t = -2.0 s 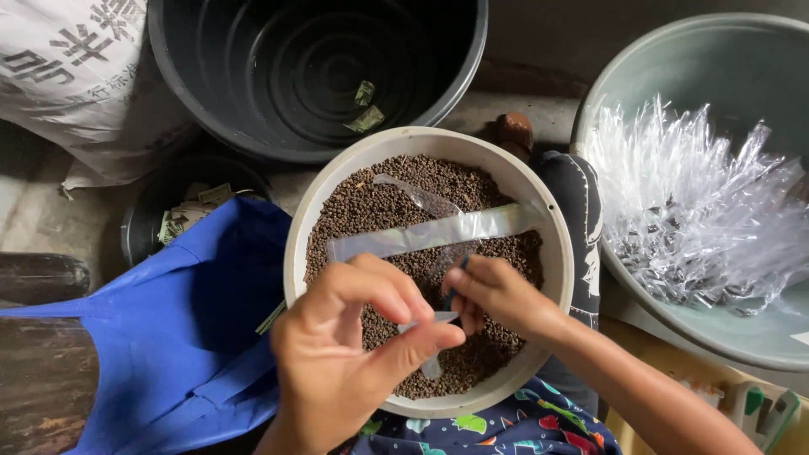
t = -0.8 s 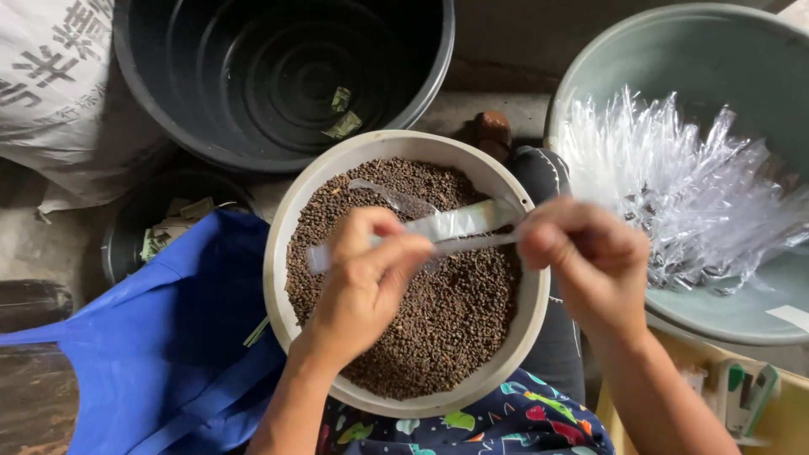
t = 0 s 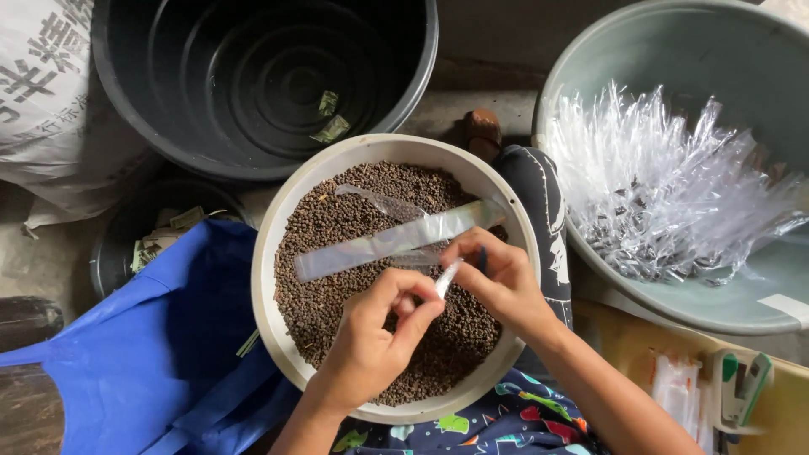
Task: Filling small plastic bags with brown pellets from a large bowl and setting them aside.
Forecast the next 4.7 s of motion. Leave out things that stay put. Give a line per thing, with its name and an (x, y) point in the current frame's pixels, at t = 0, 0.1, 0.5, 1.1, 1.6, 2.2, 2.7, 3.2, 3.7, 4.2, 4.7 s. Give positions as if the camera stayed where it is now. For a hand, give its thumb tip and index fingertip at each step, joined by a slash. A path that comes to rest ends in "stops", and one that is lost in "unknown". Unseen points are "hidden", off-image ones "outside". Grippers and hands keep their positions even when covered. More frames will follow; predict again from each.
small blue spoon: (482, 259) (501, 255) (567, 239) (641, 222) (434, 266) (478, 270) (474, 312) (470, 350) (458, 272) (568, 240) (647, 216)
small clear plastic bag: (445, 279) (429, 298) (389, 264) hidden hidden hidden hidden hidden hidden hidden hidden
small clear plastic bag: hidden hidden hidden hidden (444, 348) (404, 361) (417, 296) (412, 290) (416, 265) (442, 286) hidden
stack of flat empty plastic bags: (398, 240) (398, 240) (398, 240) (381, 249) (396, 243) (396, 243) (396, 243) (396, 243) (396, 243) (396, 243) (378, 247)
left hand: (438, 313)/(434, 297) (414, 297)/(406, 289) (339, 226)/(342, 220) (480, 223)/(487, 221) (444, 362)/(420, 364) (462, 343)/(441, 322) (448, 307)/(401, 284) (381, 242)/(390, 231) (411, 252)/(416, 243) (440, 254)/(440, 256) (488, 206)/(489, 213)
right hand: (454, 270)/(447, 265) (456, 292)/(452, 317) (433, 304)/(435, 314) (623, 211)/(634, 199) (427, 314)/(406, 292) (476, 243)/(467, 271) (423, 306)/(408, 281) (447, 327)/(424, 323) (417, 286)/(423, 281) (449, 273)/(442, 269) (631, 205)/(636, 206)

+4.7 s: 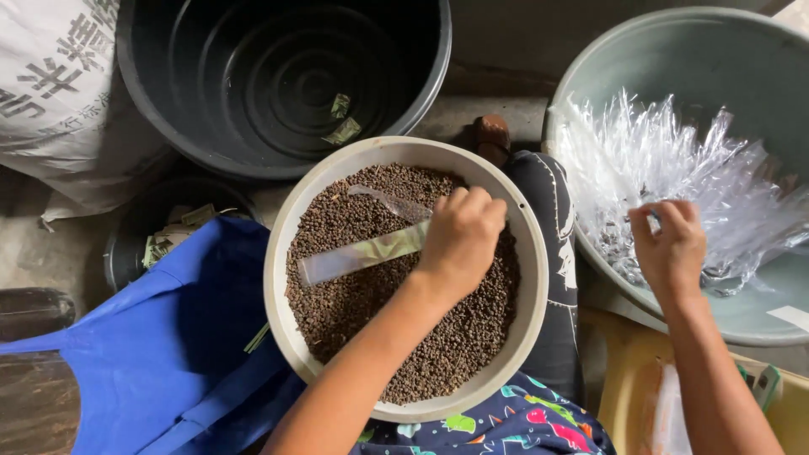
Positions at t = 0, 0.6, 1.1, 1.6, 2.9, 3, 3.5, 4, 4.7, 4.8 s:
small blue spoon: (654, 224) (560, 249) (453, 277) hidden (489, 240) (484, 236) (578, 232) (648, 228) (393, 312) (439, 257)
small clear plastic bag: hidden hidden (397, 344) (407, 289) (450, 263) (450, 263) (395, 246) hidden hidden hidden
stack of flat empty plastic bags: (386, 248) (420, 237) (420, 237) (420, 237) (420, 237) (420, 237) (420, 237) (395, 247) (422, 238) (422, 238)
left hand: (496, 210)/(496, 217) (485, 303)/(487, 285) (433, 355)/(410, 341) (446, 287)/(410, 248) (447, 274)/(454, 271) (440, 257)/(450, 257) (342, 195)/(364, 210) (499, 203)/(504, 185) (459, 298)/(458, 289) (411, 390)/(350, 367)
right hand: (637, 212)/(643, 213) (431, 294)/(408, 275) (454, 249)/(449, 276) (439, 302)/(428, 286) (455, 245)/(475, 241) (461, 236)/(466, 248) (441, 292)/(436, 291) (631, 219)/(636, 217) (433, 296)/(428, 289) (430, 277)/(414, 271)

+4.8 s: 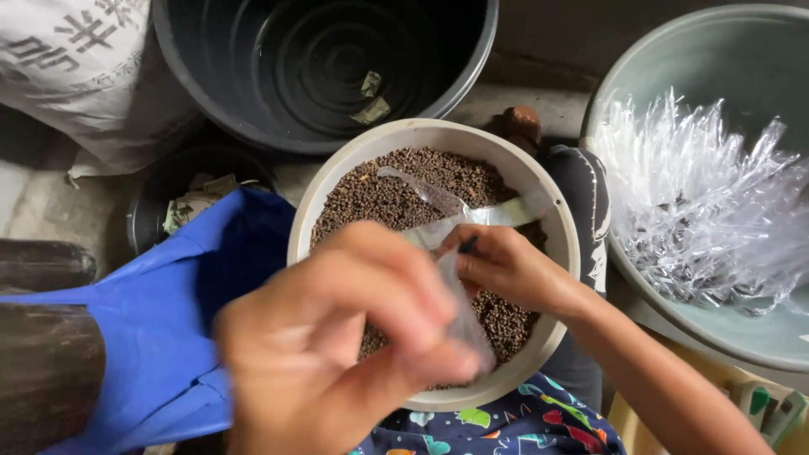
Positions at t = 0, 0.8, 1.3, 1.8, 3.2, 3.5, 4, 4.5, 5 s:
small blue spoon: (466, 246) (582, 220) hidden hidden hidden (646, 242) (451, 287) (522, 282) (534, 246)
small clear plastic bag: (463, 316) (475, 265) (520, 244) (485, 255) hidden hidden hidden hidden hidden
small clear plastic bag: hidden hidden hidden hidden hidden (517, 208) (431, 362) (463, 327) (461, 234)
stack of flat empty plastic bags: (461, 224) (461, 224) (461, 224) (461, 224) (428, 239) (506, 235) stops
left hand: (471, 372)/(416, 342) (482, 286)/(462, 244) (487, 275)/(494, 300) (455, 275)/(479, 259) (528, 225)/(531, 192) (513, 215)/(515, 214) (429, 370)/(339, 324) (498, 337)/(474, 305) (457, 257)/(458, 236)
right hand: (456, 266)/(439, 259) (598, 206)/(565, 208) (582, 206)/(580, 206) (509, 236)/(487, 211) (657, 229)/(679, 212) (675, 216)/(634, 227) (446, 305)/(448, 314) (524, 273)/(515, 294) (547, 224)/(504, 228)

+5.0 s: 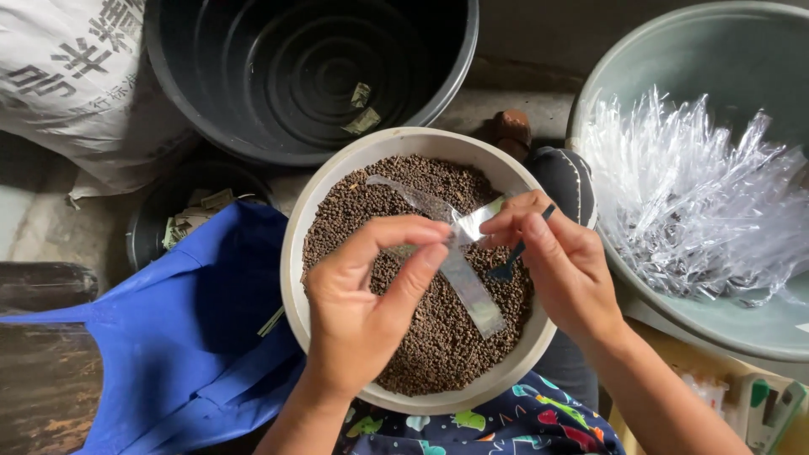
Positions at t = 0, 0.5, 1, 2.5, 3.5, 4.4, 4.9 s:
small blue spoon: (521, 245) (495, 242) (594, 217) hidden hidden (553, 234) (537, 241)
small clear plastic bag: (445, 235) (451, 252) (508, 241) (410, 233) hidden hidden hidden
small clear plastic bag: hidden hidden hidden hidden (479, 256) (466, 296) (502, 245)
left hand: (441, 258)/(441, 237) (460, 269)/(451, 259) (468, 290)/(477, 305) (344, 170)/(347, 170) (480, 259)/(499, 239) (483, 315)/(453, 270) (498, 300)/(492, 277)
right hand: (532, 223)/(491, 229) (454, 275)/(447, 225) (553, 210)/(553, 219) (470, 296)/(469, 308) (464, 269)/(456, 261) (560, 232)/(527, 238) (514, 251)/(515, 254)

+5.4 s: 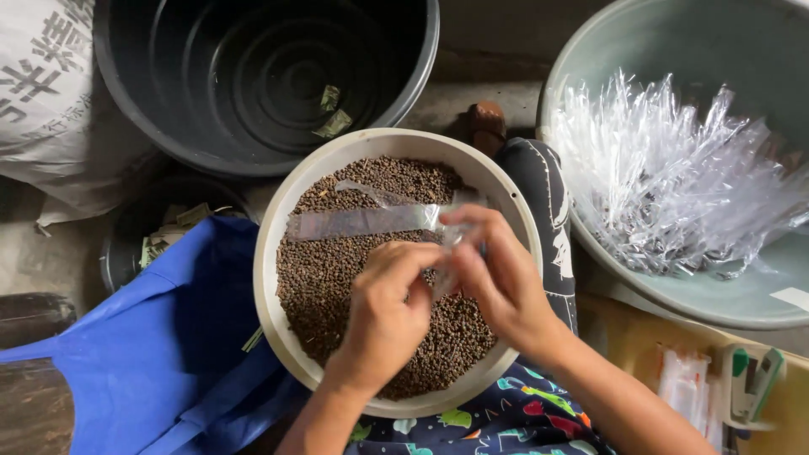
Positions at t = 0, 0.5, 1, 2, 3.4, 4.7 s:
small blue spoon: (497, 244) (489, 249) (473, 322) hidden hidden (526, 321)
small clear plastic bag: (450, 255) (445, 268) (372, 248) hidden hidden hidden
small clear plastic bag: hidden hidden hidden hidden (472, 268) (437, 295)
left hand: (432, 271)/(449, 258) (438, 302)/(426, 283) (289, 190)/(286, 190) (454, 265)/(464, 257) (435, 319)/(444, 339) (405, 260)/(416, 261)
right hand: (459, 256)/(454, 256) (465, 261)/(453, 262) (440, 312)/(443, 319) (434, 269)/(415, 236) (507, 238)/(502, 241) (468, 327)/(468, 324)

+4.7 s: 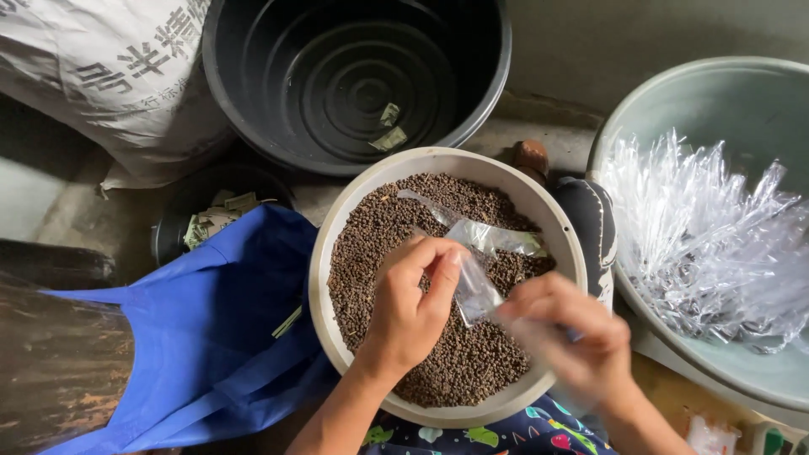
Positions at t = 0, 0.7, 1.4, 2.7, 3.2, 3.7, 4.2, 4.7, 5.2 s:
small blue spoon: (571, 334) (547, 280) (551, 343) (452, 289) (568, 265) (527, 319) (494, 363) (524, 264) (526, 298)
small clear plastic bag: (487, 297) (505, 289) (471, 242) hidden hidden hidden hidden hidden hidden
small clear plastic bag: hidden hidden hidden (417, 311) (477, 309) (527, 289) (462, 308) (490, 281) (480, 307)
left hand: (462, 258)/(470, 261) (495, 305)/(494, 285) (431, 171)/(433, 172) (449, 333)/(380, 290) (508, 327)/(492, 295) (555, 336)/(527, 242) (449, 245)/(457, 238) (478, 290)/(491, 293) (480, 305)/(483, 293)
right hand: (511, 332)/(512, 328) (513, 295)/(507, 285) (525, 334)/(521, 331) (443, 304)/(439, 311) (569, 269)/(539, 277) (505, 314)/(503, 303) (496, 354)/(455, 336) (494, 261)/(514, 261) (499, 300)/(492, 317)

